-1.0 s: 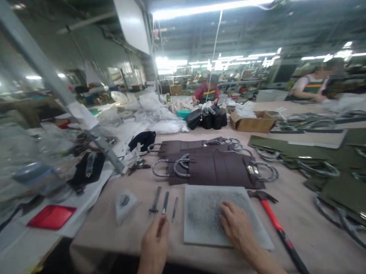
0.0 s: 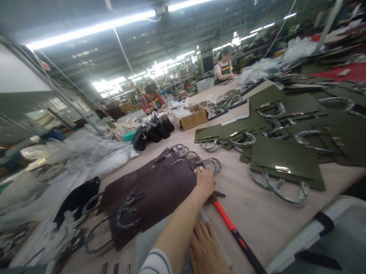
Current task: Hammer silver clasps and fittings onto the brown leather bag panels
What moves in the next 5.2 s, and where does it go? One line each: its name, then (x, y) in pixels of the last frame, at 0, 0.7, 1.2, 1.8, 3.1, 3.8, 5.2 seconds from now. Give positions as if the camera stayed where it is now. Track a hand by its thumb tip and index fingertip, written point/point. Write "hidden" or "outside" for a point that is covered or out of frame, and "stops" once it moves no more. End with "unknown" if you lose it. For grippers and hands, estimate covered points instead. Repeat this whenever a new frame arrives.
brown leather bag panel with silver clasp: (159, 196) (151, 187) (167, 206) (161, 216) (164, 213) stops
two-pronged metal punch: (104, 269) (104, 269) (104, 269) (104, 269) outside outside outside
left hand: (213, 179)/(213, 176) (179, 153)/(183, 155) outside outside outside outside outside
right hand: (192, 244)/(186, 227) (193, 240)/(187, 228) (204, 238)/(195, 230) (181, 266)/(180, 244) (181, 262)/(178, 242) stops

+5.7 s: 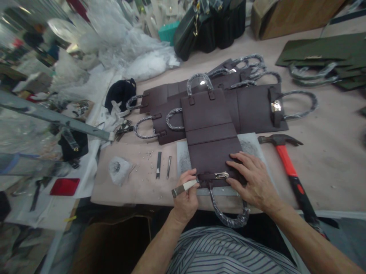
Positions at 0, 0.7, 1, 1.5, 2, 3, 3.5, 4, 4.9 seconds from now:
red and black claw hammer: (292, 175) (292, 175) (292, 175) (292, 175) (292, 175) (331, 184) (344, 202) outside (308, 179)
two-pronged metal punch: (185, 186) (187, 184) (191, 181) (195, 183) (198, 181) (199, 180) stops
left hand: (195, 182)/(196, 179) (196, 181)/(198, 178) (198, 180)/(201, 177) (199, 179)/(201, 178) (200, 178)/(203, 176) (202, 179)/(205, 180) (202, 179)/(205, 179) (202, 179)/(205, 179) (199, 178)/(203, 175)

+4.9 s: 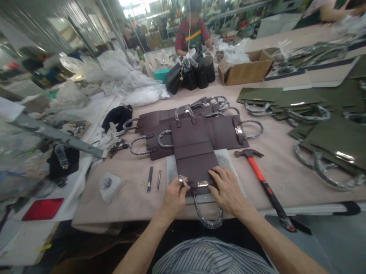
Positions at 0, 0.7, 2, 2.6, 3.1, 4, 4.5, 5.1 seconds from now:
red and black claw hammer: (264, 183) (264, 183) (264, 183) (264, 183) (264, 183) (282, 194) outside (281, 186)
two-pronged metal punch: (184, 182) (182, 174) (208, 174) (208, 174) (212, 175) (220, 173) (221, 173) (222, 176)
left hand: (184, 186)/(187, 183) (193, 179)/(192, 176) (214, 179)/(214, 177) (213, 179)/(214, 178) (216, 179)/(217, 178) (218, 180)/(221, 179) stops
right hand: (212, 183)/(210, 172) (225, 185)/(223, 176) (230, 186)/(223, 183) (231, 187)/(224, 185) (231, 191)/(224, 186) (271, 178)/(274, 188) (341, 200)/(326, 206) (275, 179)/(276, 189)

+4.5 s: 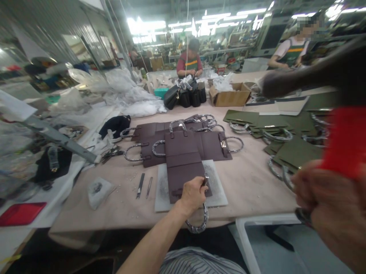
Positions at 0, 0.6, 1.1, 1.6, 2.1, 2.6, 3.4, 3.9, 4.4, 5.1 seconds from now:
red and black claw hammer: (337, 164) (255, 194) (243, 189) stops
two-pronged metal punch: (205, 180) (206, 183) (187, 171) (123, 187) (125, 192) stops
flat metal punch: (140, 186) (140, 186) (140, 186) (140, 186) (140, 186) (140, 186) (140, 186) (138, 180) (152, 188) (176, 187)
left hand: (203, 188)/(206, 187) (204, 189)/(206, 188) (192, 175)/(194, 177) (125, 192)/(122, 199) (181, 195)/(181, 195) (172, 201)/(178, 204) (142, 186)/(140, 185) (143, 180)/(141, 183) (158, 190)/(155, 184) (180, 190)/(179, 186)
right hand: (271, 188)/(270, 198) (251, 188)/(252, 198) (208, 193)/(202, 185) (204, 190)/(199, 189) (204, 192)/(198, 192) (205, 192)/(205, 199) (197, 189)/(197, 190) stops

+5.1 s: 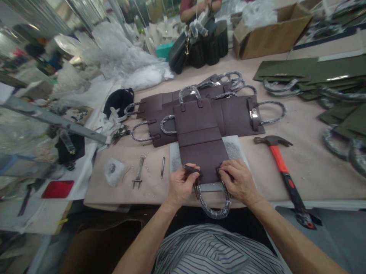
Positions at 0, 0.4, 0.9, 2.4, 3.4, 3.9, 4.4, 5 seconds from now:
red and black claw hammer: (284, 172) (284, 172) (284, 172) (284, 172) (284, 175) (307, 177) (261, 195) (273, 171)
flat metal punch: (192, 169) (196, 172) (196, 172) (201, 171) stops
left hand: (197, 173)/(195, 167) (199, 173)/(200, 170) (199, 173)/(201, 170) (203, 173)/(206, 171) (204, 174)/(207, 172) stops
right hand: (221, 170)/(220, 173) (221, 170)/(220, 173) (221, 170)/(220, 173) (222, 170)/(221, 173) (280, 177)/(280, 177) (287, 190)/(287, 196) (269, 210)/(285, 217) (263, 168)/(265, 167)

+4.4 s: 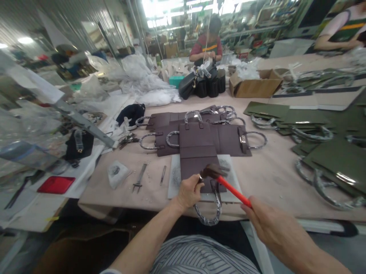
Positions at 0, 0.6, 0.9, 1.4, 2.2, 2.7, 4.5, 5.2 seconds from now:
red and black claw hammer: (245, 200) (257, 188) (257, 189) (257, 189) (257, 189) (257, 189) (250, 200) (264, 188)
right hand: (248, 206)/(260, 216) (248, 183)/(250, 183) (210, 186)/(209, 176) (211, 186)/(209, 176) (212, 186)/(209, 176) (211, 186)/(209, 176) (261, 200)/(270, 211) (234, 181)/(235, 172)

